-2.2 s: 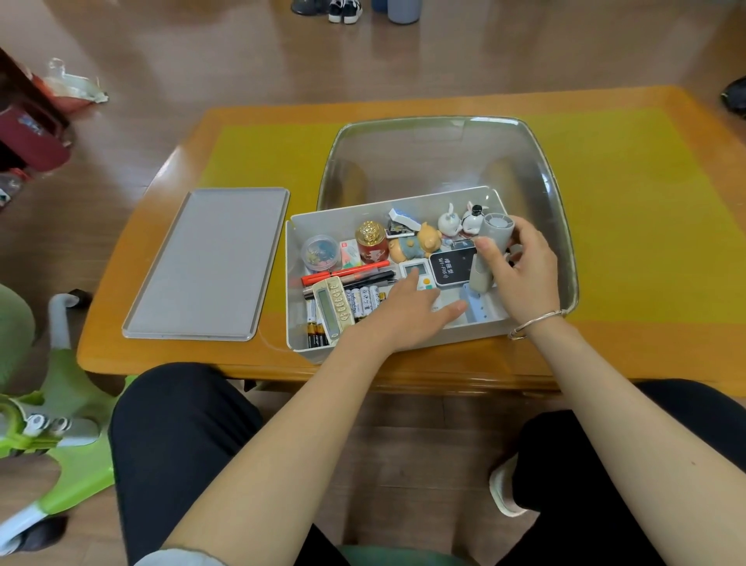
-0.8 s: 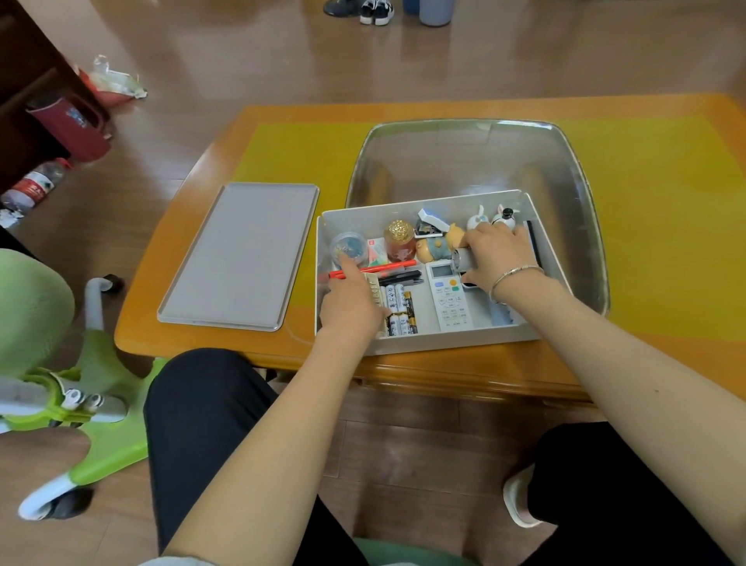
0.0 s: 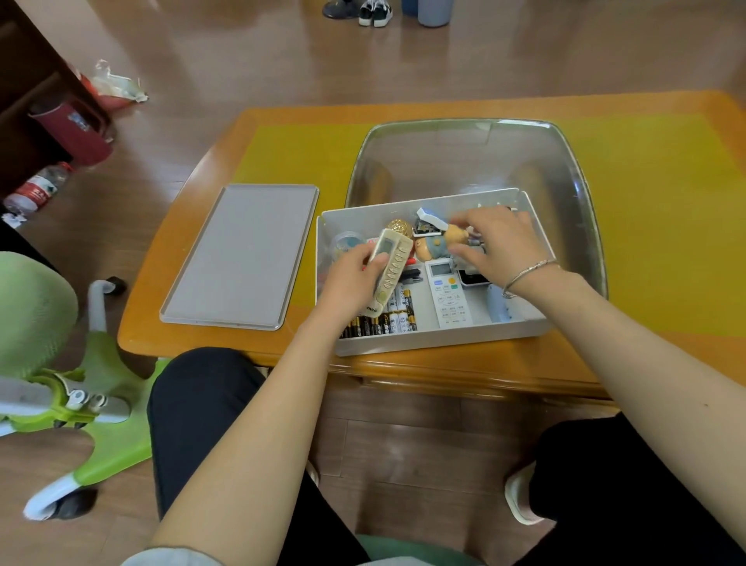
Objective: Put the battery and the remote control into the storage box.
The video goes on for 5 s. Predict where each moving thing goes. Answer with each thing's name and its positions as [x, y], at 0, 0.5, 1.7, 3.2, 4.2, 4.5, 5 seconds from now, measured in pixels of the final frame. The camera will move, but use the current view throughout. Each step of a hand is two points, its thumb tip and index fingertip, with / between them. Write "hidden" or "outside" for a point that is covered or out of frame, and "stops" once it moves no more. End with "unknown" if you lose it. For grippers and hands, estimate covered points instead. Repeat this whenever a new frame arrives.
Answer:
gray handheld mini fan: [473, 247] [473, 247] [473, 247] [478, 256] [472, 258] [472, 264] [467, 265]
beige rectangular device with display: [387, 271] [429, 282] [420, 299] stops
left hand: [385, 250]/[391, 249] [424, 268]/[429, 269] [416, 294]/[405, 298] [415, 299]/[407, 269] [411, 282]/[405, 264] [416, 290]/[406, 264] [417, 286]/[411, 264]
right hand: [448, 241]/[450, 218] [444, 242]/[429, 241] [467, 300]/[449, 296] [492, 269]/[481, 242] [465, 266]/[469, 239] [448, 226]/[442, 215] [459, 279]/[461, 259]

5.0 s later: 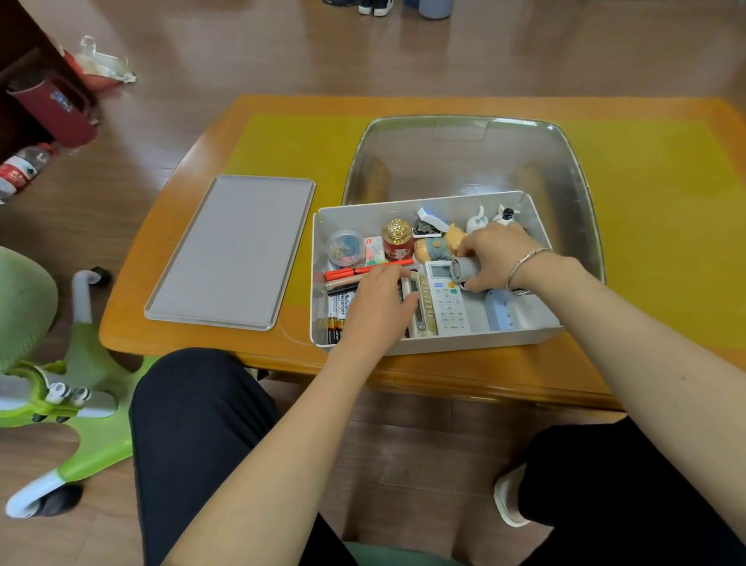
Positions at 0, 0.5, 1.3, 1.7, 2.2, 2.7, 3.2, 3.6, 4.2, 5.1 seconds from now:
gray handheld mini fan: [467, 268] [426, 245] [371, 230] [372, 230] [383, 226] [386, 221] [378, 229] stops
small blue and white stapler: [430, 223] [430, 223] [428, 220] [427, 226] [462, 234] [478, 302] [483, 313] stops
flat black and gray case: [527, 243] [527, 243] [527, 243] [527, 243] [527, 243] [527, 243] [527, 243] [527, 243] [530, 259] [495, 243]
left hand: [416, 289]/[410, 267] [433, 275]/[413, 230] [386, 242]/[361, 220] [387, 243]/[362, 222] [401, 239]/[384, 226] [406, 231]/[388, 223] [398, 241]/[380, 235] stops
right hand: [459, 283]/[461, 262] [416, 259]/[417, 234] [426, 224]/[424, 210] [436, 220]/[431, 212] [463, 228]/[467, 212] [468, 288]/[485, 285] [476, 311]/[477, 295] [481, 312]/[477, 303] [529, 242]/[541, 245] [507, 244]/[507, 240]

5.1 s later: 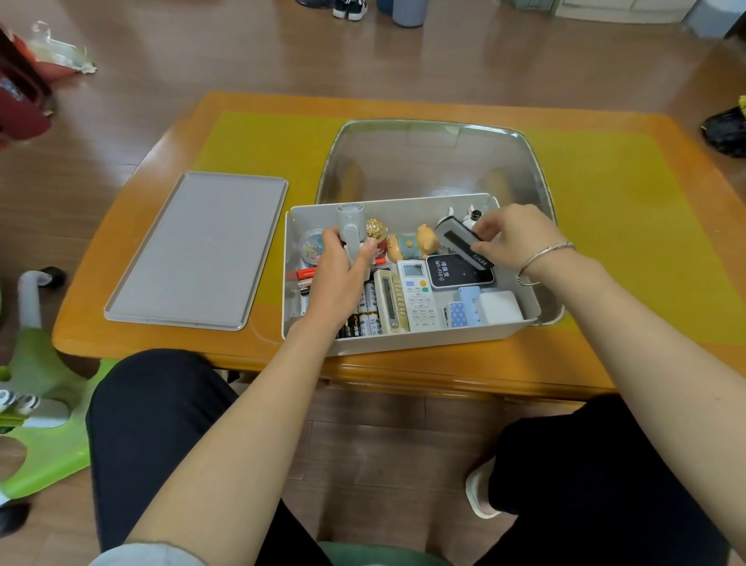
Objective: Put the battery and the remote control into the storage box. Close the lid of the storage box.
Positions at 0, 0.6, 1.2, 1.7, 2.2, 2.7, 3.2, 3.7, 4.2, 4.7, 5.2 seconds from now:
gray handheld mini fan: [352, 229] [351, 229] [358, 231] [396, 239] [439, 248] [457, 253] [462, 265] stops
flat black and gray case: [464, 243] [457, 289] [451, 293] [459, 292] [467, 291] stops
gray box lid: [199, 249] [199, 249] [199, 249] [199, 249] [199, 249] [199, 249] [199, 249] [199, 249] [199, 249] [200, 250] [209, 210]
left hand: [373, 239]/[355, 232] [372, 238]/[354, 232] [374, 240]/[362, 234] [393, 241]/[389, 223] [427, 252]/[422, 227] [440, 268]/[442, 241] [447, 273]/[448, 251] [439, 267]/[445, 243] [254, 234]/[239, 211] [262, 286]/[254, 272] [237, 228]/[244, 205]
right hand: [474, 243]/[475, 240] [484, 283]/[474, 286] [462, 283]/[428, 289] [408, 278]/[405, 240] [451, 276]/[452, 240] [469, 277]/[473, 249] [496, 259]/[471, 250] [489, 266]/[475, 248] [465, 277]/[483, 235] [459, 280]/[478, 245] [466, 282]/[475, 249]

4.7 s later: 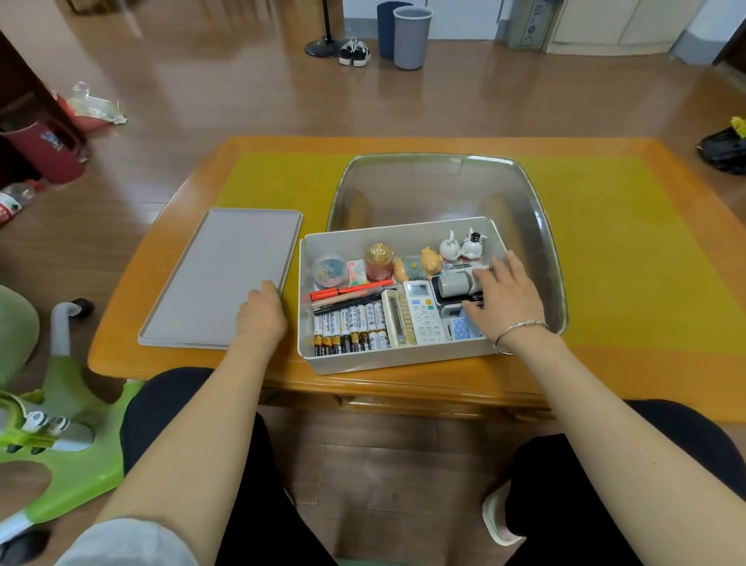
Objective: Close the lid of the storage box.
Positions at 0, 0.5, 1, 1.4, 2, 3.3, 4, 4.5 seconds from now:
gray box lid: [223, 277] [233, 240] [378, 135] [458, 170] [436, 209] [410, 286] [434, 238] [438, 230]
gray storage box: [408, 296] [408, 296] [408, 296] [408, 296] [408, 296] [414, 332] [432, 284] [435, 275]
left hand: [279, 308]/[271, 296] [258, 255]/[263, 234] [299, 134]/[325, 113] [378, 86]/[399, 76] [326, 174]/[291, 170] [312, 283]/[294, 285] [361, 223]/[346, 208] [366, 215]/[353, 200]
right hand: [462, 297]/[478, 265] [468, 299]/[475, 268] [486, 254]/[504, 220] [576, 152]/[573, 164] [576, 178]/[584, 216] [500, 263]/[506, 262] [524, 239]/[528, 230] [525, 229]/[528, 221]

